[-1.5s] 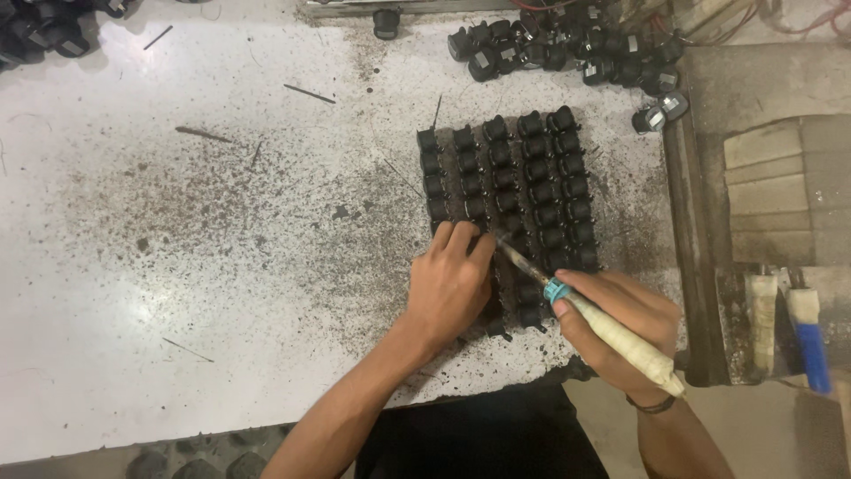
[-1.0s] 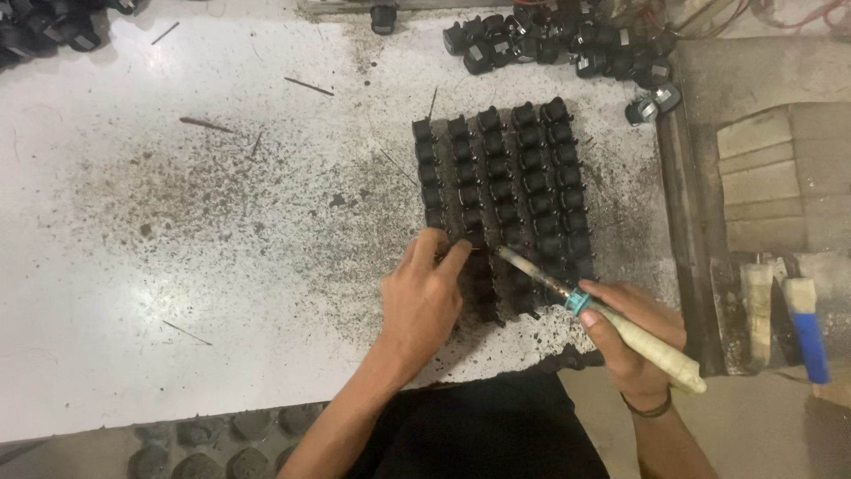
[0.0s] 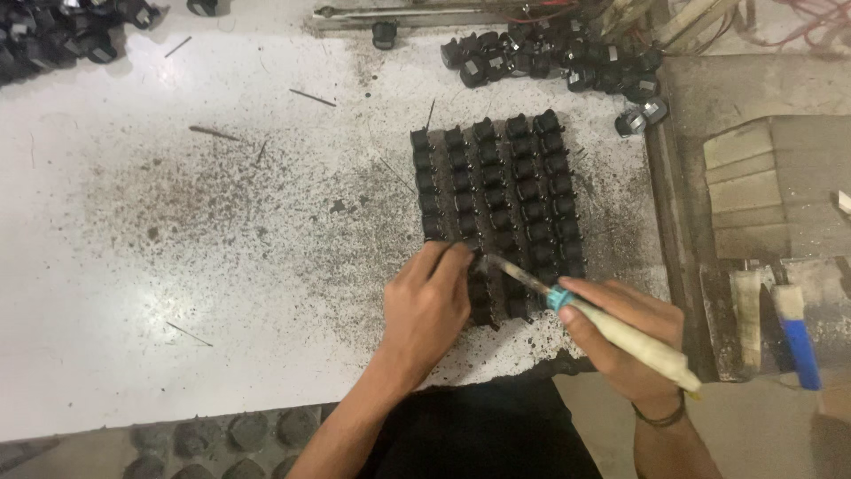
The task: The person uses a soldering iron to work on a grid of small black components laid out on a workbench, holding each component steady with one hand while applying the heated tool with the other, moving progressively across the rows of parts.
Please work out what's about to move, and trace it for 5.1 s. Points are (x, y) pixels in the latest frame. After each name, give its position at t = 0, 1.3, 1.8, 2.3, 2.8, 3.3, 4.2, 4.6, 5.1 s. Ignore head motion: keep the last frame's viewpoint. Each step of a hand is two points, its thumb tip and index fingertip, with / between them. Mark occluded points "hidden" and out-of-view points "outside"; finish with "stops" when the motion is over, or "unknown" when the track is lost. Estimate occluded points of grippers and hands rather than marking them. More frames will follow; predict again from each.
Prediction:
soldering iron with teal collar: (582, 314) (577, 345) (608, 344) (596, 373) (589, 375) (596, 369) (599, 407) (585, 409) (585, 399)
thin solder wire: hidden hidden (446, 266) hidden hidden hidden hidden hidden (407, 333)
left hand: (462, 259)/(466, 246) (471, 296)/(480, 276) (441, 279)/(436, 270) (478, 320)/(485, 301) (483, 324)/(493, 302) (477, 300)/(481, 284) (487, 342)/(494, 327) (490, 347)/(495, 331) (424, 341)/(440, 319)
right hand: (570, 307)/(572, 277) (559, 333)/(562, 306) (589, 334)/(591, 305) (584, 364)/(587, 335) (570, 366)/(576, 339) (580, 359)/(580, 331) (584, 400)/(588, 371) (568, 397)/(574, 370) (580, 391)/(578, 362)

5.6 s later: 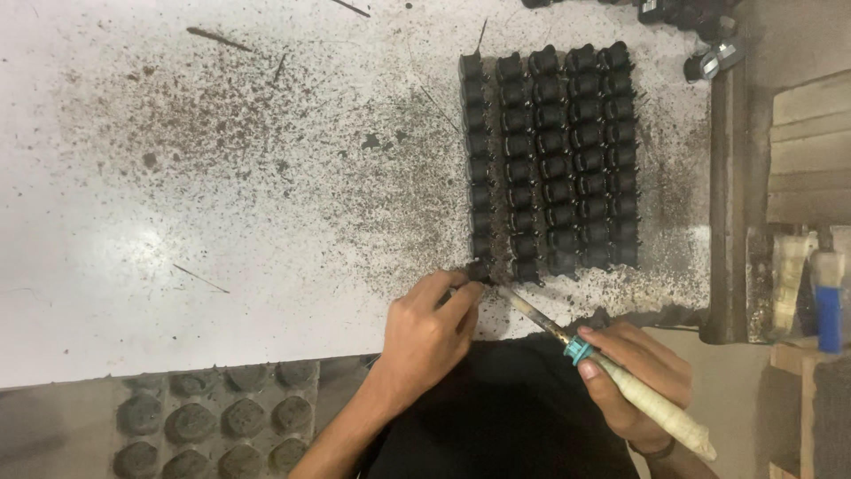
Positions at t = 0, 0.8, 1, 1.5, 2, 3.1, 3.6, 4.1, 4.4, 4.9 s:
soldering iron with teal collar: (596, 363) (594, 365) (594, 365) (597, 362) (604, 341) (581, 343) (611, 329) (602, 318) (587, 323) (580, 319)
left hand: (470, 305)/(477, 289) (474, 299)/(477, 283) (476, 300)/(480, 284) (474, 296)/(476, 278) (464, 291)/(472, 261) (480, 280)/(489, 259) (467, 296)/(475, 265) (469, 261)/(480, 237) stops
right hand: (585, 360)/(587, 329) (576, 358)/(580, 332) (576, 358)/(579, 332) (585, 356)/(586, 330) (595, 334)/(596, 304) (561, 341)/(567, 322) (604, 318)/(607, 289) (591, 308)/(595, 280) (571, 312)/(579, 286) (565, 308)/(571, 281)

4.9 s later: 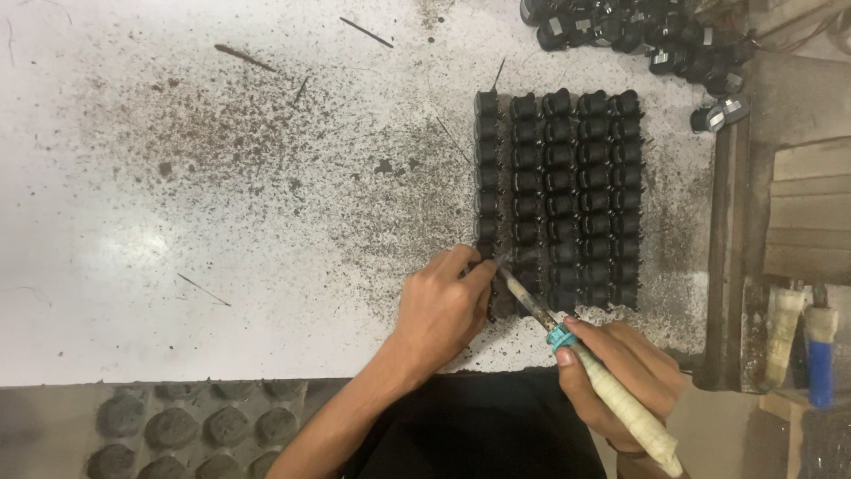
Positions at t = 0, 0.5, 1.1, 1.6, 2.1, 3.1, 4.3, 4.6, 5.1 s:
soldering iron with teal collar: (578, 357) (610, 342) (600, 323) (590, 325) (596, 318) outside outside outside outside
blue-handled soldering iron: (820, 337) (820, 337) (820, 337) (820, 337) (820, 337) (820, 337) (820, 337) (820, 337) (837, 389)
thin solder wire: hidden (444, 282) hidden hidden hidden hidden (552, 394) (533, 378) (543, 377)
left hand: (478, 286)/(487, 267) (425, 265)/(436, 254) (475, 255)/(484, 240) (475, 256)/(485, 243) (476, 257)/(485, 242) (421, 367)/(411, 379) (543, 385)/(555, 387) (523, 368)/(544, 372) (534, 368)/(546, 372)
right hand: (564, 344)/(572, 317) (595, 323)/(603, 298) (588, 311)/(596, 284) (575, 312)/(585, 286) (580, 298)/(591, 276) outside (738, 346)/(771, 346) outside (783, 382)/(807, 384)

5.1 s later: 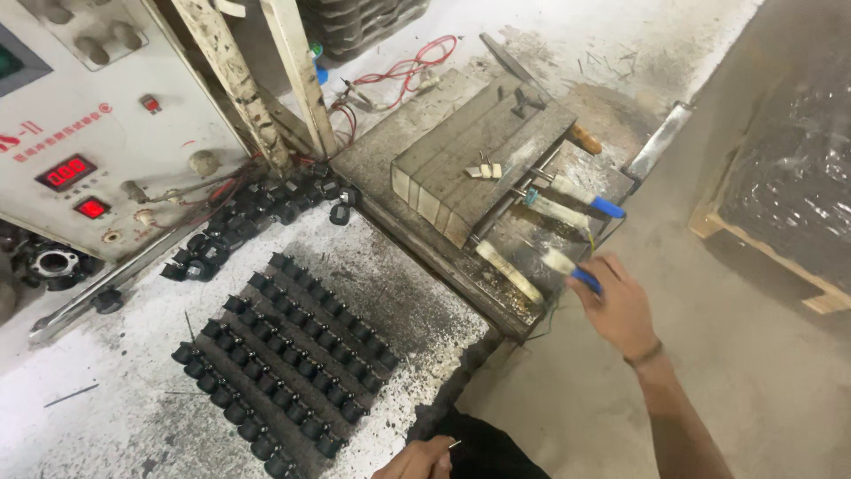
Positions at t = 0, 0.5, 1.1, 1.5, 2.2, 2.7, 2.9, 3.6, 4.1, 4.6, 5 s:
soldering iron with teal collar: (540, 202) (540, 202) (540, 202) (540, 202) (544, 202) (642, 260) (616, 335) (530, 288) (490, 254) stops
blue-handled soldering iron: (564, 265) (411, 360) (655, 241) (582, 232) (541, 229) stops
cream-handled soldering iron: (491, 254) (491, 254) (491, 254) (491, 254) (491, 254) (491, 254) (491, 254) (491, 254) (491, 254) (588, 252) (417, 370)
thin solder wire: (453, 444) (409, 401) (450, 391) (432, 432) (443, 438) (448, 445) (433, 440) (438, 440) (442, 435) (445, 427) (358, 447)
left hand: (442, 444)/(450, 438) (437, 376)/(442, 367) (436, 395)/(446, 384) (424, 434)/(433, 425) (433, 441)/(441, 435) (438, 445)/(447, 438) (424, 443)/(433, 437) (428, 443)/(438, 434) (431, 439)/(440, 433) (437, 435)/(446, 429) (442, 392)/(449, 386)
right hand: (566, 278)/(578, 265) (459, 383)/(455, 357) (657, 275)/(663, 262) (594, 255)/(602, 239) (551, 213)/(561, 199) (647, 278)/(652, 274) (614, 354)/(611, 351) (546, 315)/(560, 315) (509, 279)/(523, 270) (605, 274)/(617, 267) (455, 384)/(451, 346)

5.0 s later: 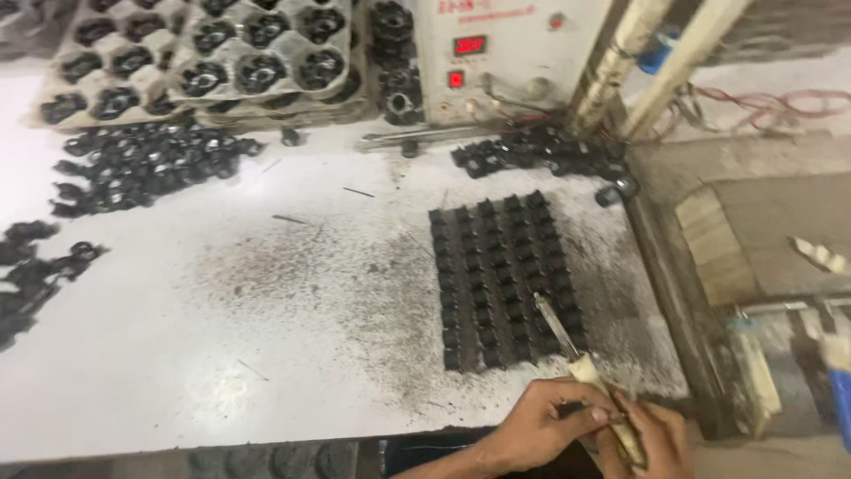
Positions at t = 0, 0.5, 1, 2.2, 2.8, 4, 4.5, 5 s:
cream-handled soldering iron: (588, 374) (554, 313) (554, 237) (472, 220) (482, 243) (468, 258) (502, 291) (483, 279)
thin solder wire: (513, 387) (423, 324) (338, 265) (361, 329) (365, 337) (377, 356) (373, 364) (360, 386)
left hand: (605, 410)/(615, 412) (345, 340)/(360, 337) (418, 181)/(426, 176) (448, 250)/(451, 239) (449, 269)/(451, 260) (458, 294)/(462, 274) (444, 308)/(457, 290) (451, 310)/(457, 293)
right hand: (607, 415)/(624, 382) (596, 330)/(570, 302) (601, 272)/(587, 252) (529, 271)/(526, 249) (539, 295)/(536, 273) (532, 322)/(529, 294) (563, 353)/(561, 325) (546, 346)/(545, 318)

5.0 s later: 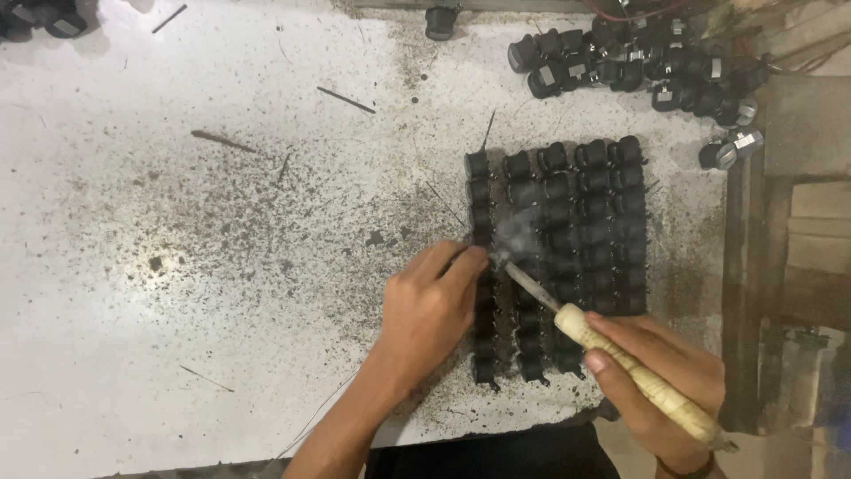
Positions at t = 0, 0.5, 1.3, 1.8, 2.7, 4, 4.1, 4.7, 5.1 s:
cream-handled soldering iron: (578, 326) (576, 350) (566, 432) (561, 437) (558, 430) (559, 376) (560, 374) (571, 366) (574, 364)
left hand: (466, 274)/(478, 254) (467, 292)/(481, 280) (456, 395)/(475, 370) (469, 392)/(475, 372) (461, 381)/(473, 359) (469, 342)/(478, 321) (469, 339)/(479, 318) (472, 337)/(478, 318) (471, 326)/(478, 311)
right hand: (594, 350)/(599, 313) (590, 369)/(592, 334) (588, 466)/(581, 426) (586, 465)/(581, 428) (583, 459)/(583, 422) (581, 401)/(576, 371) (583, 401)/(577, 371) (587, 393)/(586, 362) (591, 393)/(587, 359)

